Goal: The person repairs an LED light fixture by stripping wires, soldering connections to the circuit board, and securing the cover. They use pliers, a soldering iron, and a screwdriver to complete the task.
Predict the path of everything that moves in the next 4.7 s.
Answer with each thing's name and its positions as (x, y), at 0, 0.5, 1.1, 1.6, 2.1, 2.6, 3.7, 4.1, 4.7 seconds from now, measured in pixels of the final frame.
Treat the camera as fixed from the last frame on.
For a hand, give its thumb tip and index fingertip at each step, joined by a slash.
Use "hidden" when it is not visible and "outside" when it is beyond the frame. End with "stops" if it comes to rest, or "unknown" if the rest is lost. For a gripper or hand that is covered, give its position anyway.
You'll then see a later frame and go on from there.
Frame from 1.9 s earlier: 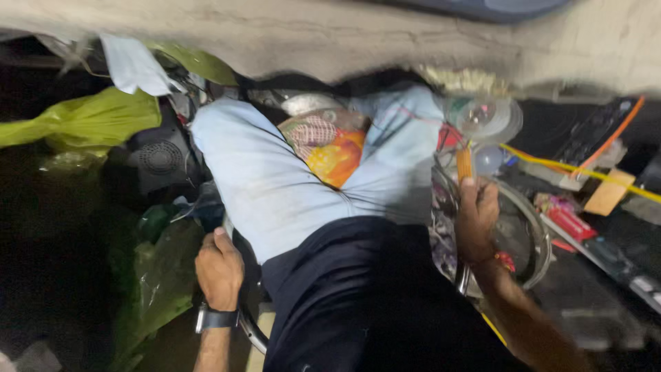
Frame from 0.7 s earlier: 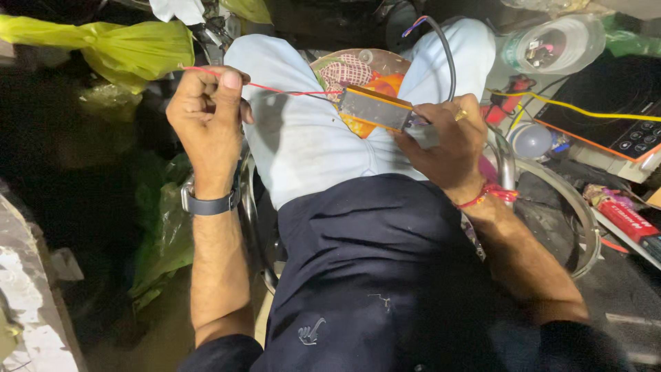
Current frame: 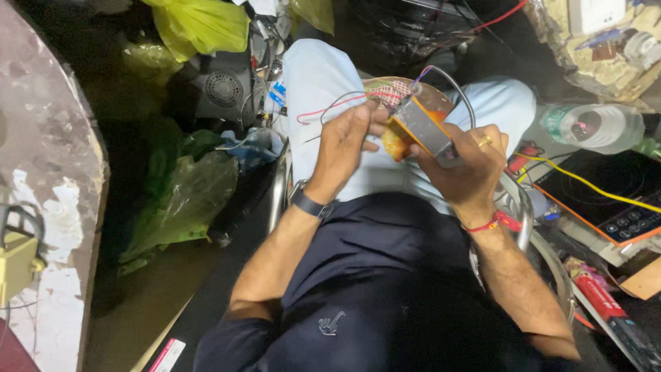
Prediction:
orange and grey LED driver: (421, 126) (423, 117) hidden hidden hidden outside outside outside outside
red and black wire pair: (341, 101) (344, 47) (396, 18) (411, 44) outside outside outside outside outside
left hand: (362, 107)/(381, 102) (316, 11)/outside (392, 41)/(404, 33) (398, 50)/(405, 41) outside unknown
right hand: (420, 149)/(444, 125) (406, 144)/(429, 119) (433, 90)/(460, 37) (433, 80)/(423, 38) outside outside outside outside outside

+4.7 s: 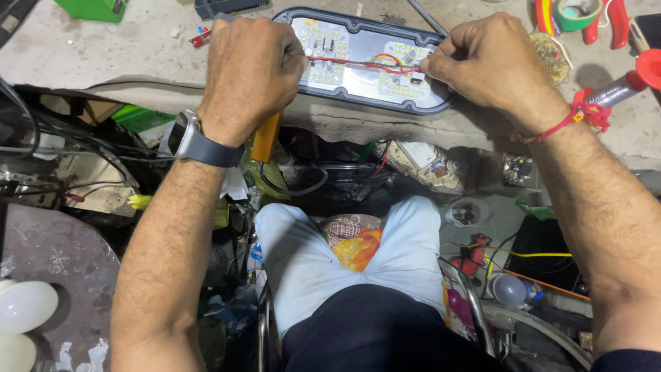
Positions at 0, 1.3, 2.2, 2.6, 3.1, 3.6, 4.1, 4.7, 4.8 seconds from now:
orange and grey LED driver: (264, 137) (303, 177) (316, 248) (324, 249) (353, 248) (358, 252) (382, 243) hidden hidden
red and black wire pair: (359, 64) (354, 136) (338, 187) (323, 191) (386, 194) (400, 211) (427, 188) (360, 179) (355, 190)
red-handled wire cutter: hidden hidden hidden hidden (401, 247) (402, 244) (395, 308) (493, 142) (476, 141)
left hand: (296, 56)/(293, 62) (289, 170)/(280, 174) (311, 229)/(316, 215) (325, 239)/(325, 212) (360, 245)/(366, 222) (367, 249)/(376, 224) (384, 244)/(388, 216) (326, 213)/(327, 205) (326, 218)/(328, 208)

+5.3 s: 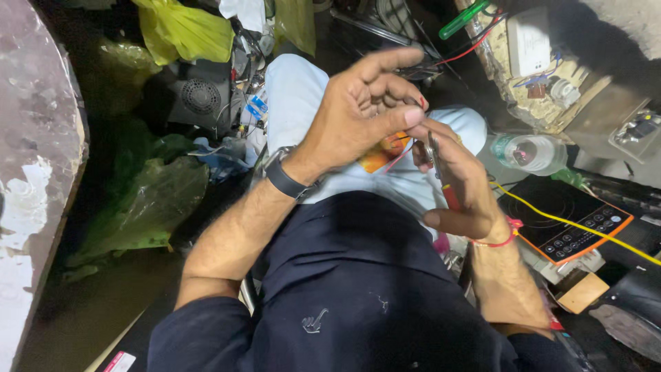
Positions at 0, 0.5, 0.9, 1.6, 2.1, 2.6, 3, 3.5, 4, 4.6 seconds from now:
red and black wire pair: (418, 106) (402, 111) (416, 121) (417, 125) (417, 114) (408, 145) (424, 135) (415, 114) (406, 94) (555, 144)
red-handled wire cutter: (442, 178) (452, 166) (438, 162) (436, 168) (499, 186) (440, 176) (441, 178) (642, 258) hidden hidden
left hand: (413, 115)/(425, 78) (418, 109)/(422, 103) (429, 120)/(432, 110) (430, 127)/(429, 121) (415, 122)/(423, 114) (429, 137)/(433, 125) (426, 141)/(433, 130) (342, 121)/(341, 119) (392, 104)/(402, 91) (540, 142)/(560, 128)
right hand: (430, 224)/(414, 132) (418, 185)/(447, 129) (419, 185)/(444, 138) (423, 204)/(435, 177) (462, 215)/(479, 169) (421, 203)/(449, 160) (424, 205)/(446, 169) (533, 216)/(539, 196) (528, 82)/(551, 47) outside

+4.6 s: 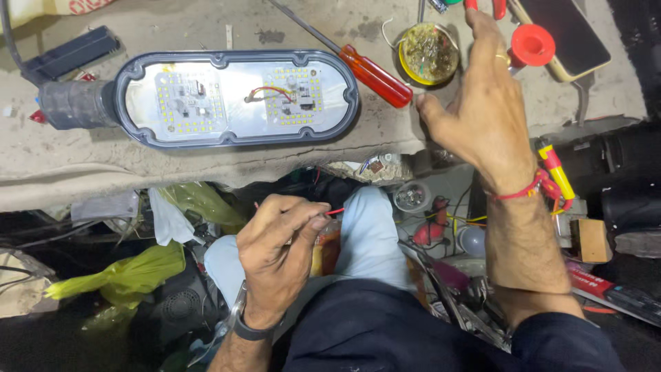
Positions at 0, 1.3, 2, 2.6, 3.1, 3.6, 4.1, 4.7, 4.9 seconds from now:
red and black wire pair: (328, 213) (334, 223) (325, 214) (326, 224) (338, 230) (343, 237) (294, 211) (287, 222) (279, 220)
yellow flux tin: (429, 55) (367, 213) (372, 208) (371, 205) (374, 215) (408, 186) (428, 36) stops
yellow and red soldering iron: (552, 161) (552, 161) (552, 161) (552, 161) (552, 161) (552, 161) (552, 161) (598, 227) outside
left hand: (322, 217)/(320, 206) (328, 225)/(323, 219) (327, 220)/(319, 213) (321, 227)/(316, 219) (335, 231)/(328, 225) (337, 237)/(330, 236) (288, 224)/(290, 219) (283, 232)/(281, 224) (278, 230)/(276, 223)
right hand: (422, 102)/(476, 15) (353, 247)/(401, 179) (353, 243)/(389, 189) (352, 241)/(387, 189) (354, 243)/(380, 198) (384, 202)/(444, 146) (476, 151)/(482, 136) (638, 227)/(616, 217) outside

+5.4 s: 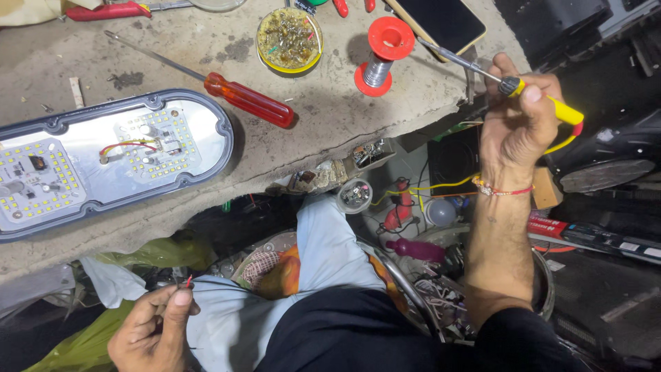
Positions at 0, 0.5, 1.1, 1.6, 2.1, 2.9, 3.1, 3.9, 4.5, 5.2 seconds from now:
red and black wire pair: (185, 282) (185, 286) (168, 294) (80, 241) (88, 177) (116, 167) (120, 160) (130, 156) (132, 152) (134, 150)
yellow and red soldering iron: (527, 93) (526, 105) (511, 94) hidden hidden (438, 183) (419, 197) (323, 218) (289, 224) (279, 215)
left hand: (185, 293)/(183, 291) (185, 296)/(182, 294) (169, 303)/(165, 300) (88, 254)/(70, 247) (89, 188)/(74, 187) (108, 178)/(82, 179) (105, 170)/(84, 177) (108, 163)/(89, 158) (97, 153)/(90, 147) (95, 146)/(93, 126)
right hand: (543, 105)/(533, 100) (534, 99)/(521, 97) (529, 94)/(516, 96) unknown

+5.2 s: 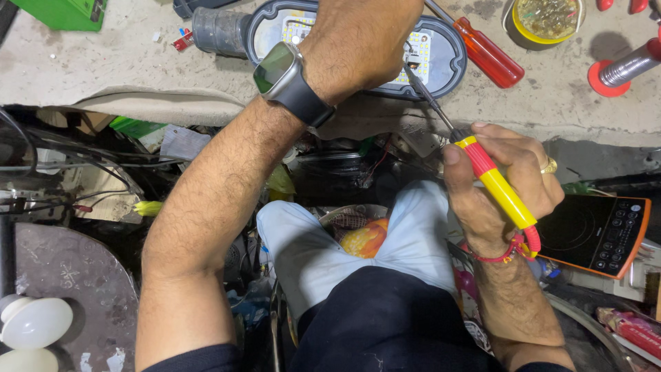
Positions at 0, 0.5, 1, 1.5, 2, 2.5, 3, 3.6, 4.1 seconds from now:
red and black wire pair: (407, 50) (409, 51) hidden hidden hidden (291, 56) (385, 51) (383, 21) (395, 24)
yellow and red soldering iron: (478, 158) (478, 158) (472, 151) (481, 157) (545, 200) (516, 97) (472, 48) stops
left hand: (384, 35)/(398, 17) (391, 29)/(403, 13) (399, 22)/(405, 17) (397, 28)/(403, 18) (395, 25)/(405, 15) (379, 38)/(381, 35) (396, 33)/(381, 28) (380, 27)/outside (379, 45)/(394, 18)
right hand: (447, 143)/(487, 142) (443, 144)/(482, 143) (441, 134)/(476, 139) (453, 161)/(490, 164) (519, 181)/(545, 169) (462, 112)/(521, 72) (402, 103)/(484, 7) (403, 99)/(478, 14) (404, 98)/(479, 9)

